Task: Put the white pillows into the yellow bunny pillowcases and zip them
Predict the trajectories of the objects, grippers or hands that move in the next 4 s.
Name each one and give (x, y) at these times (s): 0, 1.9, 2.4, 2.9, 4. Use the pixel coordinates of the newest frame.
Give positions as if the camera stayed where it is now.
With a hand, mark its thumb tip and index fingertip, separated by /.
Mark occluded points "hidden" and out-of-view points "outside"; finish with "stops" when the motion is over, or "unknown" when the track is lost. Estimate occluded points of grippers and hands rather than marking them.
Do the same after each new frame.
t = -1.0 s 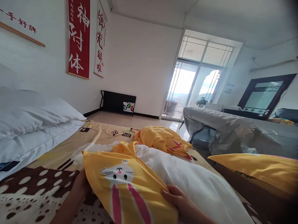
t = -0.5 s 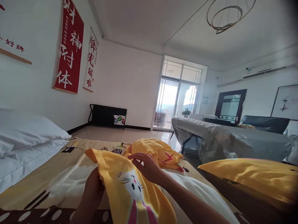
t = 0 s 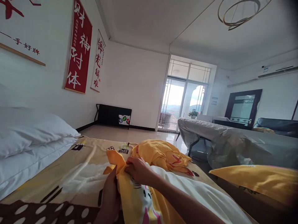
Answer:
yellow bunny pillowcase: (140, 196) (134, 195) (129, 197) (134, 198) (137, 196)
left hand: (121, 167)/(126, 170) (109, 172)/(110, 167) (100, 170)/(98, 169) (121, 165)/(119, 171) (120, 172)/(116, 176)
right hand: (126, 170)/(126, 169) (131, 223)/outside outside (122, 169)/(121, 173) (129, 163)/(131, 167)

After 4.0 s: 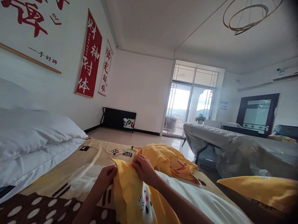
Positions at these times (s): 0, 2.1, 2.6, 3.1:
yellow bunny pillowcase: (140, 196) (126, 205) (127, 200) (125, 196)
left hand: (124, 172)/(120, 175) (89, 178)/(88, 173) unknown
right hand: (133, 164)/(134, 168) (169, 214)/(165, 209) (146, 179)/(148, 178) (110, 164)/(110, 167)

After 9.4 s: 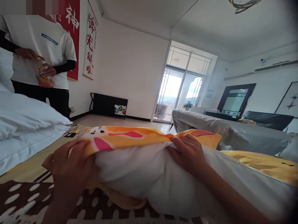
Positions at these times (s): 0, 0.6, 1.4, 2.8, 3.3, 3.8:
yellow bunny pillowcase: (119, 138) (121, 141) (110, 152) (125, 152) (121, 156) (124, 153)
white pillow: (170, 180) (183, 184) hidden (222, 195) (215, 204) (218, 205)
right hand: (166, 145)/(168, 146) (136, 172)/(132, 161) unknown

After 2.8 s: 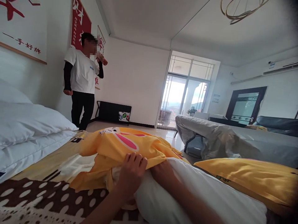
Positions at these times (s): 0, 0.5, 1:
white pillow: (200, 193) (193, 201) (198, 202)
left hand: (142, 162)/(145, 162) (154, 163)/(155, 165) (152, 173)/(153, 173)
right hand: (150, 161)/(144, 157) (140, 193)/(137, 179) (151, 173)/(148, 172)

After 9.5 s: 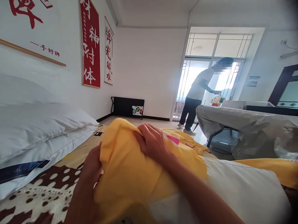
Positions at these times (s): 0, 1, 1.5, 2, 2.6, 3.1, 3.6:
yellow bunny pillowcase: (137, 168) (141, 184) (109, 128) (111, 173) (91, 186) (91, 196) (112, 193)
white pillow: (228, 193) outside (215, 207) (189, 191) (167, 179) (169, 167) (162, 167)
left hand: (109, 143)/(111, 150) (99, 151)/(93, 160) unknown

